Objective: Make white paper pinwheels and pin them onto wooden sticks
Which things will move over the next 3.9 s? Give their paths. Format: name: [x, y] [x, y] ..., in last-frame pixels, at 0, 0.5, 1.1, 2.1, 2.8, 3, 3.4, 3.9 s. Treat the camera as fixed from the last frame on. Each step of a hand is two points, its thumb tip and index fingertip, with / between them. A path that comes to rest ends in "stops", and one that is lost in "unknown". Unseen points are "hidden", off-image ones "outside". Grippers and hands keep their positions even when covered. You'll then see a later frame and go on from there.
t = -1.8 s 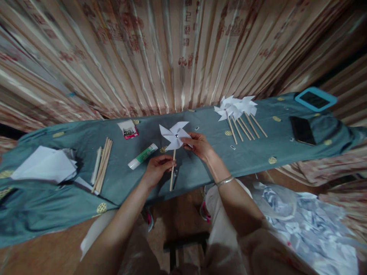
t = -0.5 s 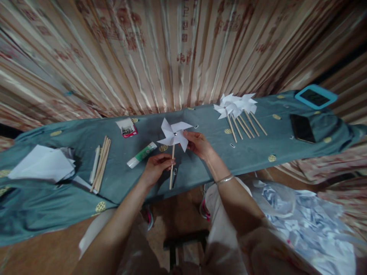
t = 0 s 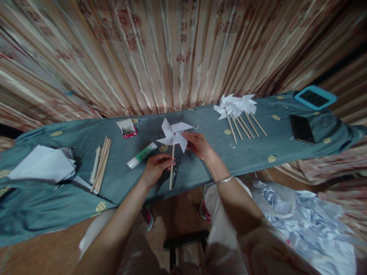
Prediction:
white paper pinwheel on a wooden stick: [174, 139] [172, 138] [170, 137] [168, 137] [163, 133] [161, 132] [169, 131] [208, 111]
left hand: [177, 160]/[174, 160] [177, 159]/[173, 158] [175, 158]/[173, 158] [173, 159]/[171, 159] [171, 154]/[169, 154] stops
right hand: [182, 134]/[184, 139] [179, 136]/[179, 140] [174, 138]/[175, 141] [167, 140]/[169, 145] [169, 158]/[173, 161] [167, 168]/[173, 169] [175, 166]/[178, 168] [217, 143]/[217, 145]

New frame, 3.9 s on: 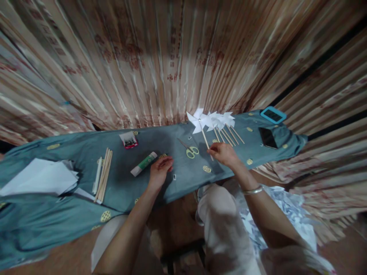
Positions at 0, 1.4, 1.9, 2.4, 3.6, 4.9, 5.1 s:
white paper pinwheel on a wooden stick: [200, 125] [209, 127] stops
square sheet of white paper: [36, 177] [36, 177] [36, 177] [36, 177] [121, 161] [179, 166] [178, 166]
right hand: [208, 151]/[209, 152] [199, 146]/[198, 142] [199, 147]/[199, 142] [198, 148]/[198, 142] [198, 146]/[198, 142] [184, 171]/[181, 172] [183, 170]/[182, 171]

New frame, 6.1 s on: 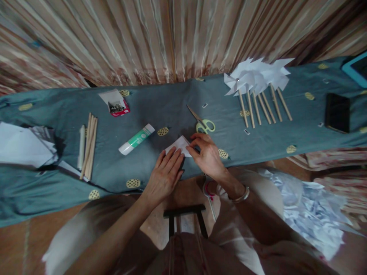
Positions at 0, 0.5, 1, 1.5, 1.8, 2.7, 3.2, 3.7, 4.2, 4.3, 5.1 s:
square sheet of white paper: [180, 147] [181, 147] [182, 146] [183, 148] [184, 150] [184, 152] [188, 155] [182, 158] [183, 166] [181, 162] [175, 158]
left hand: [182, 171]/[186, 155] [182, 170]/[185, 155] [183, 170]/[184, 156] [183, 170]/[185, 155] [177, 172]/[178, 155] [168, 171]/[164, 154] [178, 166]/[183, 147] [174, 168]/[177, 166] [173, 176]/[178, 171] [172, 176]/[176, 171] [168, 170]/[170, 161]
right hand: [188, 146]/[189, 150] [189, 146]/[190, 149] [188, 145]/[190, 148] [185, 151]/[188, 144] [190, 153]/[190, 145] [202, 154]/[195, 149] [195, 159]/[192, 161] [200, 164]/[186, 163] [192, 163]/[185, 163] [190, 163]/[185, 163] [184, 153]/[185, 154]

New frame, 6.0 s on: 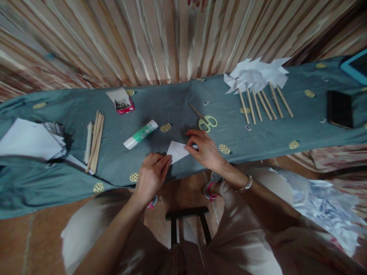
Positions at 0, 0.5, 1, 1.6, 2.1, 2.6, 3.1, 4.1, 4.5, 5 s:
square sheet of white paper: [177, 151] [176, 148] [177, 148] [177, 152] [176, 152] [184, 138] [184, 137] [170, 120] [162, 113] [160, 110]
scissors with light green handles: [204, 119] [204, 119] [204, 119] [204, 119] [204, 119] [204, 119] [203, 118] [202, 121] [196, 130] [188, 145]
left hand: [171, 162]/[172, 156] [187, 170]/[188, 154] [185, 172]/[186, 155] [164, 184]/[168, 168] [163, 188]/[165, 172] [180, 137]/[181, 139] [181, 137]/[177, 137] [166, 122]/[163, 124] [158, 116]/[156, 120] [156, 113]/[155, 118]
right hand: [186, 147]/[188, 148] [186, 146]/[188, 148] [189, 150]/[189, 147] [199, 146]/[195, 146] [193, 149]/[187, 145] [204, 137]/[199, 136] [210, 126]/[206, 118] [202, 122]/[203, 120] [198, 133]/[189, 132] [187, 159]/[180, 148]

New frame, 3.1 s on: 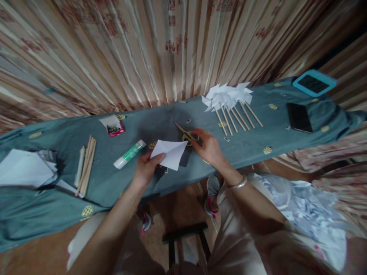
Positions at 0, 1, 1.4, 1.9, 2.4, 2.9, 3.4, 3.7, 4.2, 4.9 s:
square sheet of white paper: [170, 154] [156, 140] [149, 135] [146, 133] [150, 134] [150, 134] [150, 134] [150, 134] [153, 136] [154, 137]
scissors with light green handles: [187, 135] [186, 138] [178, 147] [171, 161] stops
left hand: [166, 154]/[164, 154] [152, 142]/[151, 144] [145, 138]/[144, 141] [143, 136]/[143, 140] [145, 137]/[146, 140] [146, 138]/[146, 140] [145, 137]/[146, 140] [146, 137]/[146, 139] [149, 139]/[149, 140] [151, 139]/[150, 141]
right hand: [193, 141]/[189, 135] [185, 139]/[187, 137] [178, 150]/[174, 149] [171, 174]/[166, 164] [172, 173]/[168, 163] [172, 172]/[168, 164] [171, 170]/[168, 164] stops

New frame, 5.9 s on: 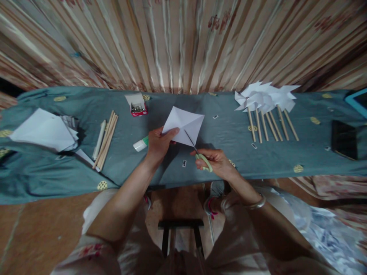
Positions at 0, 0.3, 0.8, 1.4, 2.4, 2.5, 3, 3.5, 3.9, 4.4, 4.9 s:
square sheet of white paper: [183, 126] [183, 126] [184, 126] [173, 117] [195, 128] [193, 125] [181, 125] [166, 116] [166, 115] [171, 117] [171, 117]
scissors with light green handles: [197, 153] [198, 153] [198, 153] [203, 152] [220, 127] [219, 126] [201, 131] [196, 145] [190, 155] stops
left hand: [180, 128]/[177, 130] [181, 127]/[177, 130] [181, 127]/[177, 130] [172, 122]/[168, 123] [184, 128]/[189, 129] [194, 137]/[193, 132] [188, 135]/[182, 131] [173, 123]/[168, 123] [172, 121]/[167, 121] [177, 123]/[171, 123] [177, 124]/[172, 123]
right hand: [195, 163]/[191, 157] [195, 163]/[191, 157] [194, 163]/[191, 157] [204, 160]/[197, 157] [206, 135]/[211, 128] [205, 133]/[210, 128] [188, 137]/[194, 131] [189, 147]/[188, 147] [184, 168]/[184, 162] [184, 164]/[184, 159] [184, 164]/[184, 159]

